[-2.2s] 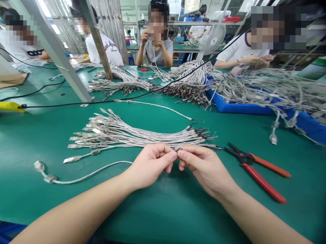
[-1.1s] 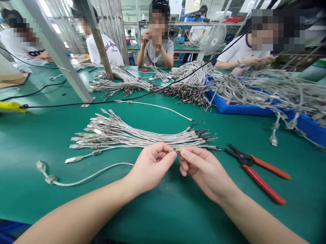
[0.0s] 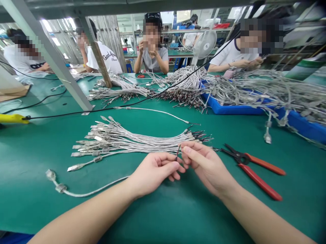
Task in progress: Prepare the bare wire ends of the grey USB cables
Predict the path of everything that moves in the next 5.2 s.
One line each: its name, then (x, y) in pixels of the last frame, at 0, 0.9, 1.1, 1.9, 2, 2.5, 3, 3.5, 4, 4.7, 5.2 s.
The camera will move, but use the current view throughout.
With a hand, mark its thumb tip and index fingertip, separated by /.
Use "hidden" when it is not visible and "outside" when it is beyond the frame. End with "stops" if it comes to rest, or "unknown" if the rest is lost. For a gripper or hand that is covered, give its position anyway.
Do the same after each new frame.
grey USB cable: (111, 184) (108, 200) (107, 202) (100, 201) (101, 201) (102, 199) (104, 200) (104, 201) (103, 198) (105, 191) (102, 195)
left hand: (183, 163)/(185, 166) (182, 165)/(171, 163) (183, 168)/(172, 165) (176, 157)/(174, 164) (176, 156)/(173, 164) (174, 155)/(170, 165) (177, 156)/(175, 164) (176, 154)/(173, 160) (173, 155)/(172, 157) (175, 162)/(173, 160) (177, 157)/(173, 158)
right hand: (183, 148)/(180, 148) (176, 148)/(181, 163) (176, 148)/(178, 160) (175, 150)/(174, 159) (174, 151)/(173, 160) (173, 153)/(173, 164) (176, 152)/(171, 156) (178, 150)/(175, 154) (178, 148)/(179, 155) (178, 157)/(175, 159) (180, 150)/(178, 145)

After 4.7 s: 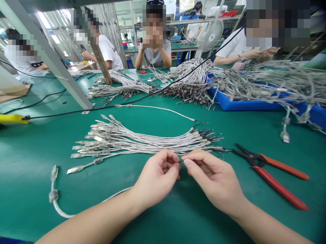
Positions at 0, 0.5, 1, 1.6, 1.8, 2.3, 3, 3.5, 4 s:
grey USB cable: (103, 201) (100, 206) (104, 198) (104, 199) (103, 201) (102, 197) (99, 195) (90, 193) (103, 182)
left hand: (182, 165)/(179, 164) (184, 161)/(179, 162) (181, 162)/(187, 173) (181, 161)/(182, 164) (178, 159)/(180, 160) (173, 166)/(174, 171) (174, 175)/(172, 179) (162, 169)/(161, 172) (177, 153)/(175, 159)
right hand: (185, 161)/(182, 163) (187, 153)/(185, 146) (186, 151)/(186, 151) (185, 151)/(184, 156) (184, 154)/(184, 159) (178, 167)/(181, 173) (176, 175)/(185, 184) (177, 175)/(187, 184) (177, 155)/(176, 155)

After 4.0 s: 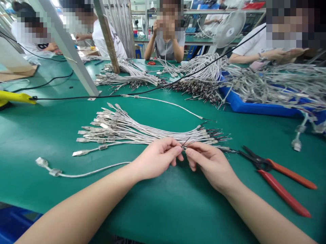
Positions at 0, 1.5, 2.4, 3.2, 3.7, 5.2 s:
left hand: (185, 148)/(182, 153) (189, 152)/(186, 152) (191, 155)/(188, 155) (187, 148)/(181, 153) (195, 149)/(182, 154) (191, 149)/(184, 155)
right hand: (185, 150)/(183, 150) (193, 148)/(188, 152) (195, 147)/(192, 153) (196, 146)/(196, 155) (195, 148)/(191, 150) (191, 157)/(185, 150)

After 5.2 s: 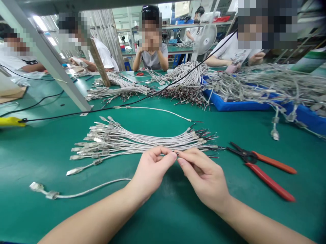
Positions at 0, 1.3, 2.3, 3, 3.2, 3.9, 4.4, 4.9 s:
grey USB cable: (103, 185) (104, 185) (142, 157) (159, 112) (160, 111) (154, 110) (150, 108) (150, 108)
left hand: (178, 152)/(174, 158) (179, 151)/(180, 173) (125, 188)/(121, 189) (139, 112)/(139, 106) (137, 113)/(136, 107) (173, 118)/(172, 114) (154, 133)/(156, 128) (130, 152)/(129, 150)
right hand: (180, 160)/(173, 154) (181, 158)/(178, 157) (236, 114)/(240, 121) (222, 116)/(223, 115) (220, 118)/(219, 117) (220, 122)/(216, 119) (193, 140)/(188, 141) (177, 148)/(173, 144)

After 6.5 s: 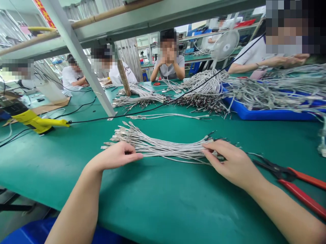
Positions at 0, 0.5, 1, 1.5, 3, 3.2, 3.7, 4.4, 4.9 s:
grey USB cable: (160, 155) (156, 162) (160, 165) (147, 179) (133, 196) (134, 196) (133, 194) stops
left hand: (143, 154)/(129, 160) (135, 158)/(127, 163) unknown
right hand: (205, 150)/(202, 148) (206, 168)/(206, 173) (205, 168)/(201, 173) (203, 172)/(198, 172) (193, 159)/(197, 167) (191, 162)/(196, 170) (187, 165)/(190, 170) (188, 164)/(191, 169) (189, 167)/(192, 175)

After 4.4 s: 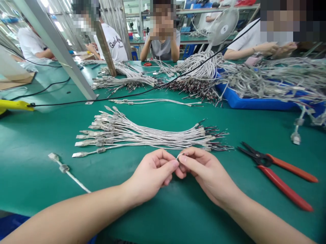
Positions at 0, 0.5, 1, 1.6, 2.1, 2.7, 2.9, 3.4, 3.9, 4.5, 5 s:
grey USB cable: (110, 197) (109, 196) (100, 169) (103, 172) (104, 174) (105, 180) (107, 179) (109, 178) (109, 178) (108, 178) (107, 180)
left hand: (182, 159)/(175, 166) (182, 166)/(180, 171) (176, 170)/(177, 168) (176, 162)/(174, 166) (176, 159)/(172, 165) (181, 166)/(173, 167) (178, 164)/(173, 167) (179, 164)/(172, 168) (180, 164)/(174, 167) (181, 158)/(173, 164) (179, 159)/(174, 165)
right hand: (178, 156)/(180, 162) (178, 160)/(180, 168) (180, 161)/(184, 171) (179, 156)/(178, 161) (177, 162)/(175, 160) (177, 161)/(173, 162) (177, 163)/(174, 163) (177, 163)/(175, 165) (179, 159)/(181, 168) (179, 159)/(177, 162) (178, 160)/(176, 162)

